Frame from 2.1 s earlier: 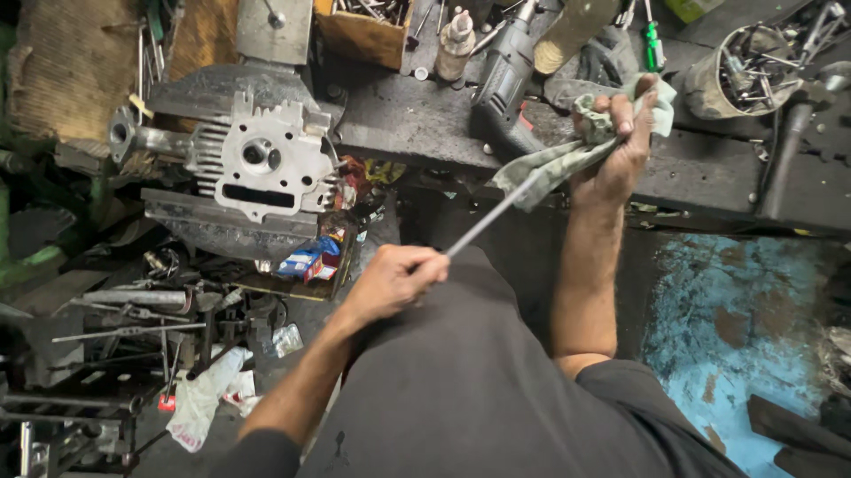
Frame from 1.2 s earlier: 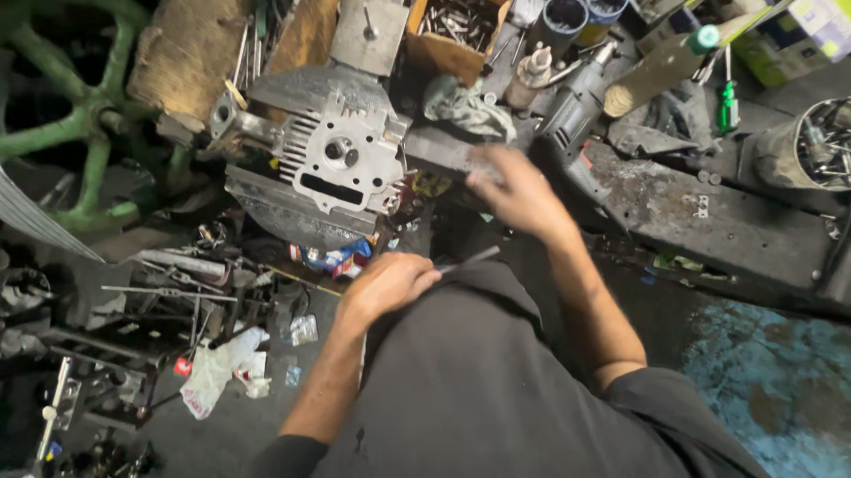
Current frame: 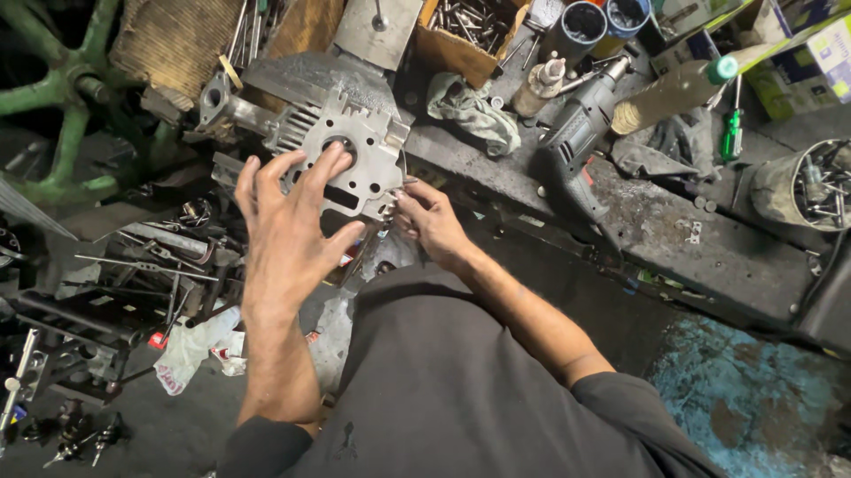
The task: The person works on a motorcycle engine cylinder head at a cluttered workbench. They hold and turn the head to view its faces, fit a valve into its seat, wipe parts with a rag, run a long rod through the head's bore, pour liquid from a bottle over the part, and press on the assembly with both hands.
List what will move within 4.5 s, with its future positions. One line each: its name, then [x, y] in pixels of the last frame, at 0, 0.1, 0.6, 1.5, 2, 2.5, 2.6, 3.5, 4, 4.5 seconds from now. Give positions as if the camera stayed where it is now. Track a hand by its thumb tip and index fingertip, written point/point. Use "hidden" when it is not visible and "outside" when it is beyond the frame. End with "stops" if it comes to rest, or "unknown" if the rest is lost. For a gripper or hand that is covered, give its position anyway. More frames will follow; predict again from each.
thin gray rod: [416, 251] [413, 249] [399, 246] [414, 225] hidden hidden hidden [439, 205] [428, 208] [431, 209]
plastic bottle with green cap: [669, 97] [669, 97] [669, 97] [669, 97] [669, 97] [669, 97] [669, 97] [674, 81] [467, 78] [439, 79]
left hand: [362, 230]/[333, 143] [358, 225]/[337, 139] [362, 216]/[368, 143] [359, 216]/[339, 153] [357, 217]/[336, 159] [354, 216]/[336, 164] [353, 212]/[334, 164] [428, 198]/[422, 191] [425, 193]/[424, 187] [425, 199]/[427, 186]
right hand: [399, 196]/[389, 190] [399, 195]/[390, 188] [400, 193]/[391, 190] [405, 202]/[396, 191] [406, 200]/[394, 187] [400, 188]/[390, 181] [401, 185]/[391, 181] [625, 84]/[690, 65] [450, 90]/[434, 84] [428, 79]/[426, 79]

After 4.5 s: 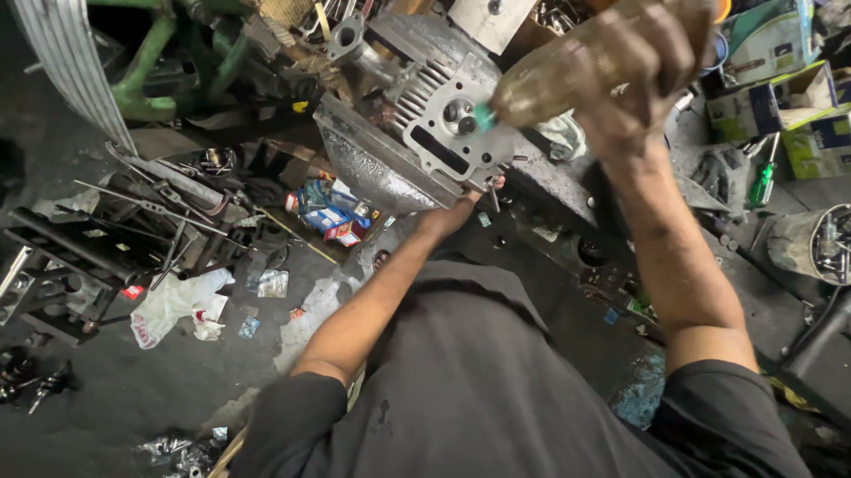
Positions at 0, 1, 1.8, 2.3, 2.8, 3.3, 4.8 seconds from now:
plastic bottle with green cap: [592, 66] [772, 135] [755, 134] stops
left hand: [494, 186]/[492, 176] [482, 180]/[479, 171] [474, 187]/[479, 182] [487, 152]/[499, 129] [476, 158]/[487, 142] [475, 176]/[490, 165] unknown
right hand: [570, 66]/[582, 64] [748, 114]/[831, 138] [565, 168]/[576, 158] [478, 130]/[507, 107] [498, 134]/[519, 104] [511, 125]/[534, 97] [518, 144]/[523, 117]

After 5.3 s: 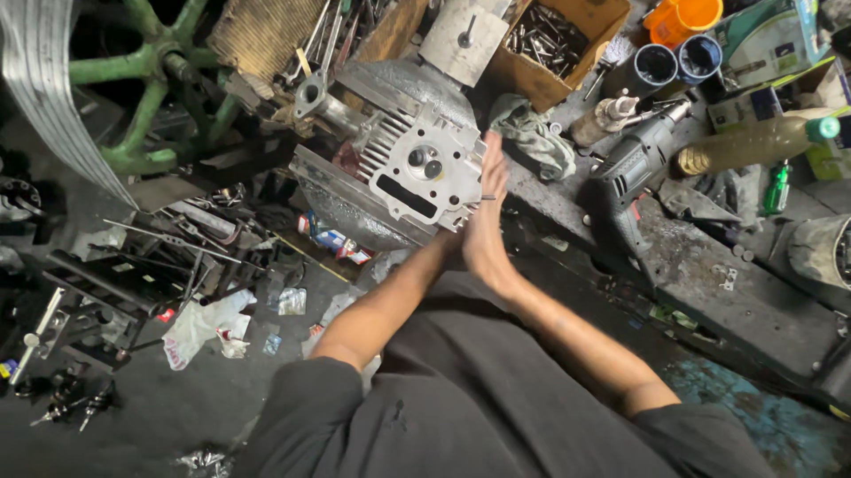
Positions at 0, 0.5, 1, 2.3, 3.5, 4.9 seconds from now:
right hand: [484, 172]/[502, 141] [490, 160]/[511, 129] [502, 141]/[527, 109] [500, 151]/[520, 117] [476, 192]/[497, 151] [472, 174]/[497, 140]

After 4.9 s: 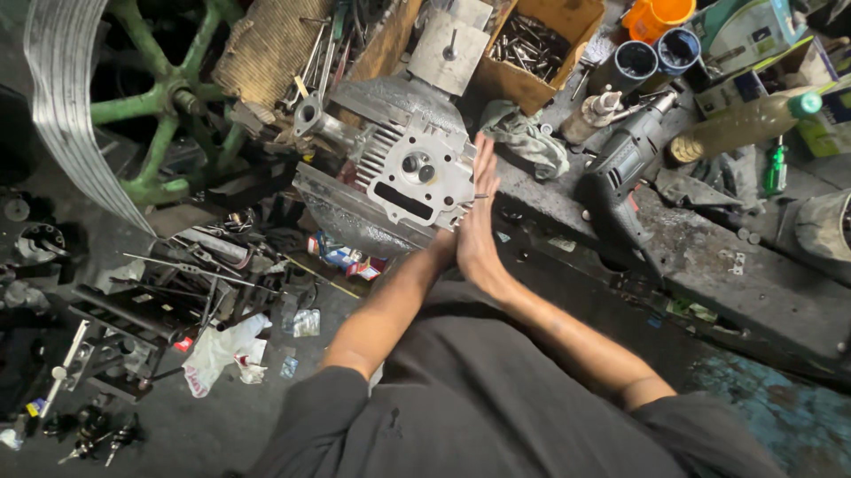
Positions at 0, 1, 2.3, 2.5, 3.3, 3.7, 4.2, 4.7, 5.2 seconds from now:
left hand: [470, 177]/[492, 164] [472, 208]/[493, 202] [465, 191]/[484, 178] [468, 210]/[486, 200] [462, 206]/[482, 198] [462, 194]/[483, 183] [464, 205]/[485, 197] stops
right hand: [467, 178]/[489, 144] [489, 171]/[511, 139] [472, 191]/[487, 156] [494, 159]/[516, 127] [491, 172]/[510, 141] [488, 187]/[500, 156] [486, 160]/[509, 129] [497, 159]/[516, 123] [495, 152]/[508, 119]

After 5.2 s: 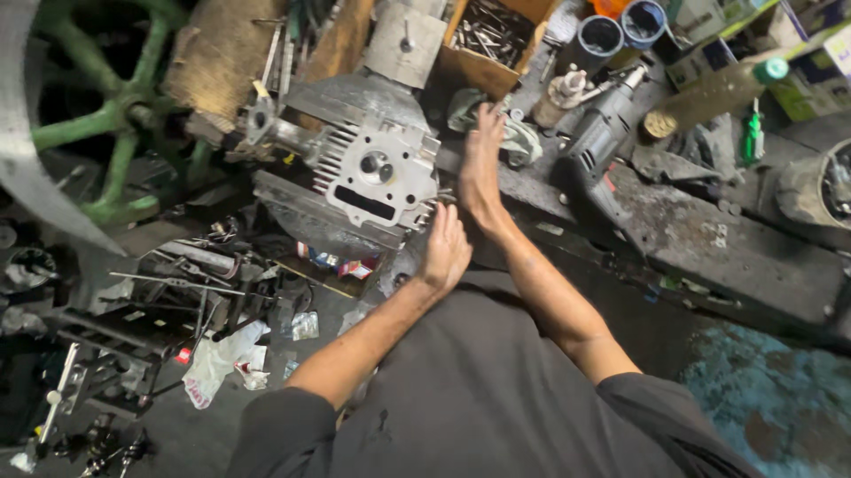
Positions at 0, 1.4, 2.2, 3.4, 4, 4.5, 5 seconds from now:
left hand: [440, 201]/[461, 194] [441, 187]/[461, 172] [439, 181]/[463, 162] [439, 160]/[464, 140] [431, 175]/[454, 159] unknown
right hand: [462, 142]/[473, 107] [461, 138]/[475, 102] [452, 163]/[464, 129] [441, 181]/[451, 142] [440, 171]/[453, 132] [453, 153]/[466, 112] [456, 148]/[471, 107]

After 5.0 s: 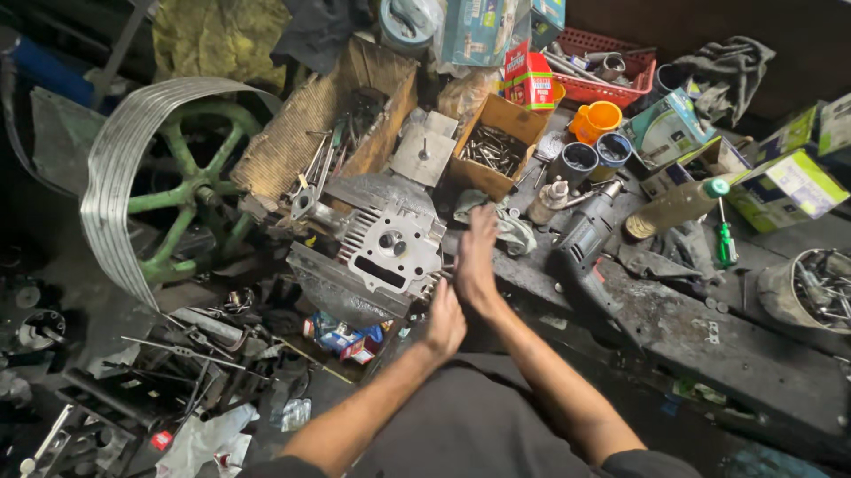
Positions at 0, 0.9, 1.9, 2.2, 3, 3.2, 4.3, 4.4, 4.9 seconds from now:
pale green rag: [505, 226] [505, 226] [505, 226] [505, 226] [510, 215] [495, 272] [512, 345] [549, 334] [626, 331]
right hand: [462, 239]/[475, 206] [459, 239]/[471, 210] [466, 223]/[483, 195] [440, 267]/[455, 233] [512, 251]/[519, 228] [548, 315]/[542, 298] [546, 322]/[527, 275] [553, 333]/[548, 277] [636, 325]/[685, 309]

